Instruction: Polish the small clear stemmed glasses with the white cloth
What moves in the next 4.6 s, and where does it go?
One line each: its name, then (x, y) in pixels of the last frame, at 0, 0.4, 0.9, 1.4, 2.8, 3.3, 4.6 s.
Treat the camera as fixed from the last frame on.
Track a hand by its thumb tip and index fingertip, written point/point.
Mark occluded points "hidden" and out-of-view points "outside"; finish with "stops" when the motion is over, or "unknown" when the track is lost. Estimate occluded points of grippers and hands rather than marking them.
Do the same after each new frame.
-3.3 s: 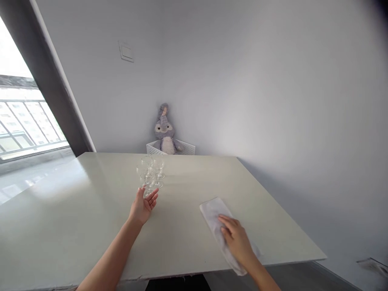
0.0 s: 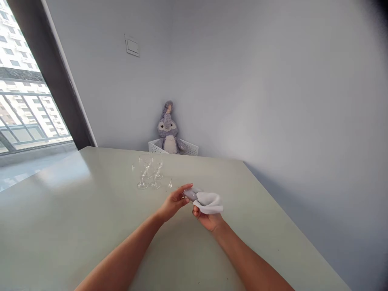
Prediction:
white cloth: (207, 203) (207, 203) (208, 202) hidden (193, 191) (203, 199) (186, 240)
small clear stemmed glass: (185, 192) (186, 190) (186, 189) (186, 190) (188, 196) (196, 194) (178, 192)
left hand: (189, 199)/(192, 186) (190, 198)/(191, 185) (189, 196)/(190, 183) (189, 196)/(191, 186) (186, 205)/(185, 210) (191, 201)/(190, 201) (181, 192)/(183, 191)

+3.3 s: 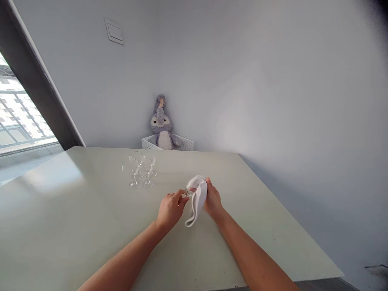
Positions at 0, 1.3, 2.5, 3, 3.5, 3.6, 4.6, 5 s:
white cloth: (197, 196) (180, 241) (180, 241) (180, 241) (180, 241) (180, 241) (197, 211) (195, 203)
small clear stemmed glass: (190, 192) (171, 191) (224, 162) stops
small clear stemmed glass: (147, 173) (147, 173) (147, 173) (146, 173) (170, 176) (175, 178) (165, 180) (172, 185)
left hand: (185, 198)/(185, 198) (175, 190)/(176, 189) (183, 196)/(183, 185) (168, 186)/(165, 184) (163, 181)/(165, 183) (166, 183)/(166, 184) (157, 176)/(163, 176) (163, 178)/(168, 177)
right hand: (208, 178)/(195, 187) (183, 201)/(185, 190) (222, 166)/(223, 163) (146, 174)/(145, 166) (174, 184)/(174, 184) (177, 185)/(178, 185) (194, 184)/(191, 187) (201, 182)/(199, 191)

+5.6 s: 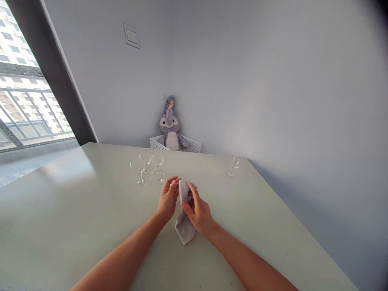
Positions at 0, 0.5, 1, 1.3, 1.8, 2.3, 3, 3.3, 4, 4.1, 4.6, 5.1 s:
white cloth: (184, 213) (186, 203) (185, 205) (189, 203) (190, 207) (193, 204) (192, 198) (191, 203) (190, 201) (191, 203) (195, 199) (200, 196)
small clear stemmed glass: (173, 185) (176, 187) (175, 187) (177, 186) (185, 185) (184, 188) (184, 190) (184, 189) (183, 191) (184, 189) (191, 187) (192, 192)
left hand: (175, 182)/(178, 179) (170, 180)/(175, 179) (171, 180)/(174, 178) (177, 183)/(181, 182) (185, 189)/(187, 178) (187, 190)/(189, 179) (187, 189)/(190, 182) (188, 191)/(191, 183) (187, 191)/(189, 183) (188, 193)/(190, 183) (183, 190)/(186, 182) (187, 197)/(190, 189)
right hand: (185, 203)/(187, 186) (189, 201)/(189, 195) (186, 204)/(184, 190) (181, 207)/(180, 195) (193, 197)/(187, 192) (193, 195)/(188, 200) (189, 199)/(187, 203) (191, 197)/(190, 204) (191, 196)/(189, 199) (195, 191)/(193, 199) (190, 195)/(191, 197) (200, 203)/(198, 202)

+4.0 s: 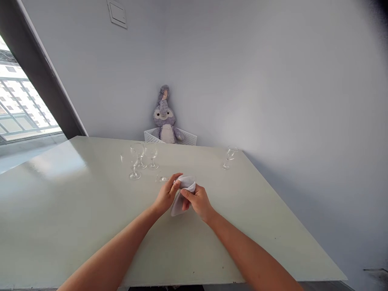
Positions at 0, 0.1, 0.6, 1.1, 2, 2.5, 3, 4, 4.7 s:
white cloth: (183, 192) (184, 195) (188, 191) (194, 188) (183, 175) (198, 190) (193, 191) (183, 192) (180, 217)
small clear stemmed glass: (177, 183) (177, 181) (185, 180) (186, 185) (180, 185) (191, 187) (187, 175) (169, 179) (170, 177)
left hand: (180, 183)/(183, 175) (182, 185)/(184, 175) (176, 182)/(181, 174) (181, 189)/(184, 181) (180, 189)/(178, 194) (186, 197)/(190, 184) (184, 188)/(180, 174) (172, 175)/(168, 172) (181, 185)/(175, 171)
right hand: (184, 188)/(183, 191) (188, 183)/(187, 190) (184, 187)/(185, 189) (194, 194)/(192, 194) (184, 189)/(180, 178) (205, 171)/(205, 181) unknown

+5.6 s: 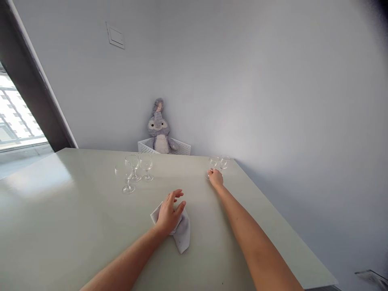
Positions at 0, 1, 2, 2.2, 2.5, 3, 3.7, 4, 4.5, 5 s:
white cloth: (179, 230) (172, 223) (200, 205) (206, 200) (191, 217) (191, 216) (186, 213) (191, 202) (183, 213) (185, 211)
small clear stemmed glass: (148, 169) (146, 171) (177, 181) (178, 186) (176, 188) (180, 190) (179, 190) (183, 191) (178, 194) (178, 194)
left hand: (182, 202)/(182, 193) (146, 180)/(140, 177) (173, 180)/(173, 177) (177, 186)/(174, 180) (180, 188)/(178, 182) (183, 191)/(182, 185) (185, 193)/(181, 184) (189, 198)/(186, 184) (180, 190)/(184, 184) (180, 190)/(183, 184)
right hand: (210, 172)/(209, 171) (173, 217)/(170, 211) (207, 188)/(210, 178) (210, 188)/(211, 178) (191, 201)/(190, 191) (192, 200)/(190, 194) (188, 204)/(182, 194) (188, 204)/(183, 199) (185, 210)/(180, 204) (182, 214)/(177, 204)

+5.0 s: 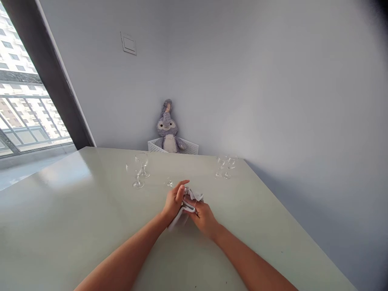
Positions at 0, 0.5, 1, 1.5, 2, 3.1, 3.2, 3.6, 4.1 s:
white cloth: (188, 205) (186, 208) (195, 201) (192, 201) (194, 207) (206, 185) (205, 184) (199, 183) (199, 196)
small clear stemmed glass: (183, 190) (185, 190) (190, 184) (190, 191) (193, 194) (201, 196) (202, 195) (190, 186) (190, 190)
left hand: (185, 186)/(188, 181) (191, 190)/(190, 179) (192, 191)/(194, 179) (189, 190)/(192, 186) (189, 198)/(191, 187) (195, 205)/(200, 197) (195, 202)/(198, 191) (190, 192)/(189, 180) (192, 192)/(193, 179)
right hand: (187, 208)/(182, 199) (189, 206)/(185, 195) (202, 191)/(196, 188) (193, 198)/(190, 198) (197, 203)/(193, 200) (210, 184)/(203, 186) unknown

